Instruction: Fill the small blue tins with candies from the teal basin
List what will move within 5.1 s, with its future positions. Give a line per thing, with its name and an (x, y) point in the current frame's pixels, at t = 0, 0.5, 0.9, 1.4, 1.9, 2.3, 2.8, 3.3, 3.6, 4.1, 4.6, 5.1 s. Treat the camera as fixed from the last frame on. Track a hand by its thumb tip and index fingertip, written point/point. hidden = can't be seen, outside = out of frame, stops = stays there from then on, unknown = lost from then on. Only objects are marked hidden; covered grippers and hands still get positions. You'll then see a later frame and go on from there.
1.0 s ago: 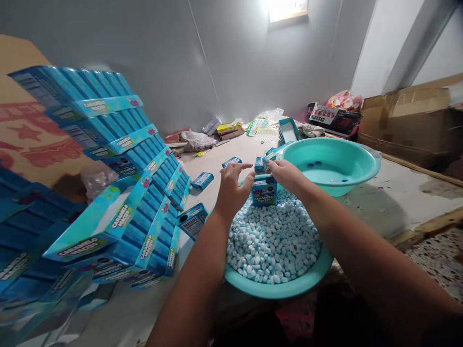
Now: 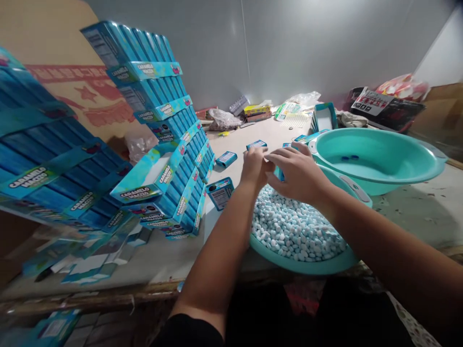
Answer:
small blue candy tin: (221, 193) (221, 193) (221, 193) (221, 193) (226, 181) (137, 92) (159, 125) (166, 132) (165, 138) (163, 140) (160, 139) (158, 141)
small blue candy tin: (279, 173) (279, 173) (279, 173) (279, 173) (279, 173) (279, 173) (279, 173) (285, 171) (282, 172) (210, 195) (215, 197) (215, 197)
left hand: (272, 158)/(271, 153) (221, 162)/(222, 156) (216, 167)/(222, 171) (221, 173)/(223, 172) (238, 180)/(228, 181) (162, 91)/(154, 87) (172, 119)/(167, 117) (178, 123)/(176, 120) (178, 127)/(177, 126) (168, 135)/(147, 123) (178, 152)/(172, 142) (169, 153)/(168, 145)
right hand: (268, 174)/(262, 166) (260, 212)/(253, 203) (264, 205)/(263, 206) (261, 199)/(261, 201) (256, 202)/(259, 203) (258, 200)/(259, 202) (259, 199)/(259, 203) (280, 172)/(273, 160) (288, 170)/(281, 167) (212, 197)/(209, 189) (252, 171)/(244, 145) (308, 144)/(309, 146)

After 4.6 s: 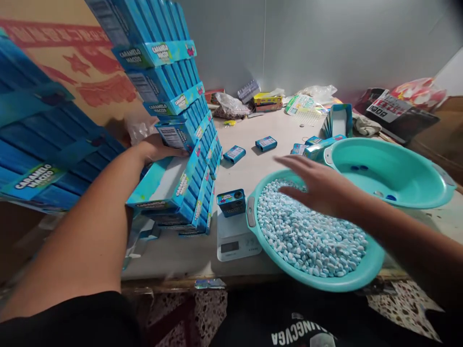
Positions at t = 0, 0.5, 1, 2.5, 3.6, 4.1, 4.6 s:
small blue candy tin: (231, 202) (231, 202) (231, 202) (269, 184) (227, 207) stops
right hand: (280, 190)/(272, 161) (334, 163)/(332, 162) (286, 207)/(281, 204) (286, 170)/(273, 170) (266, 203)/(261, 198) (278, 212)/(281, 215) (262, 187)/(263, 188)

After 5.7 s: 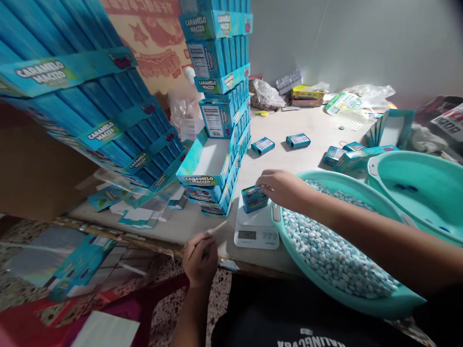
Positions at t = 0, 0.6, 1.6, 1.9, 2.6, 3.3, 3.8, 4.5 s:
small blue candy tin: (255, 199) (255, 199) (255, 199) (255, 199) (255, 199) (255, 199) (255, 199) (263, 188)
left hand: (211, 239)/(215, 240) (211, 239)/(215, 239) (211, 238)/(215, 237) (212, 237)/(216, 237) (213, 238)/(216, 238) (212, 239)/(216, 238) (211, 237)/(216, 237) (273, 189)/(262, 183)
right hand: (263, 186)/(258, 191) (261, 186)/(257, 183) (300, 214)/(290, 210) (309, 212)/(310, 219) (308, 201)/(313, 207) unknown

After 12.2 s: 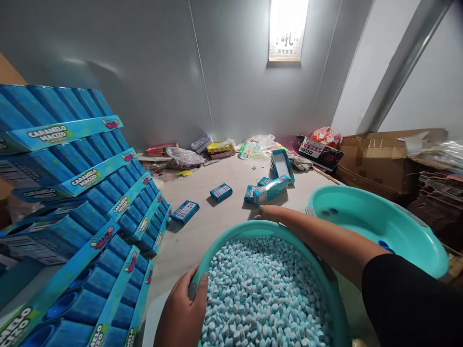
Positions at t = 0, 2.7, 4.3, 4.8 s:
small blue candy tin: hidden hidden (211, 240) (220, 249)
teal basin of candies: (266, 297) (268, 300) (258, 338) (258, 338)
left hand: (202, 272)/(199, 268) (204, 276)/(202, 266) (227, 260)/(221, 242) (235, 263)/(228, 244)

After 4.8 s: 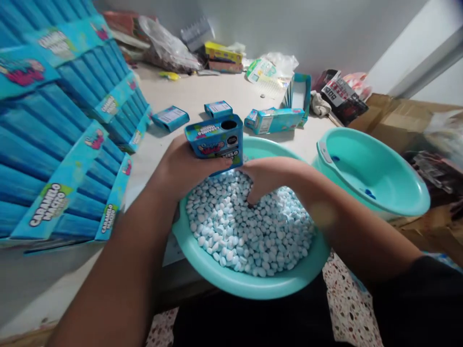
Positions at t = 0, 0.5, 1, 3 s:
small blue candy tin: (216, 144) (223, 148) (226, 147) (231, 150)
handful of blue and white candies: hidden hidden (253, 167) (266, 160)
left hand: (232, 161)/(226, 143) (234, 165)/(230, 148) (233, 164)/(229, 150) (229, 165)/(227, 153)
right hand: (251, 204)/(229, 175) (254, 186)/(244, 174) (251, 182)/(246, 172) (268, 133)/(265, 140)

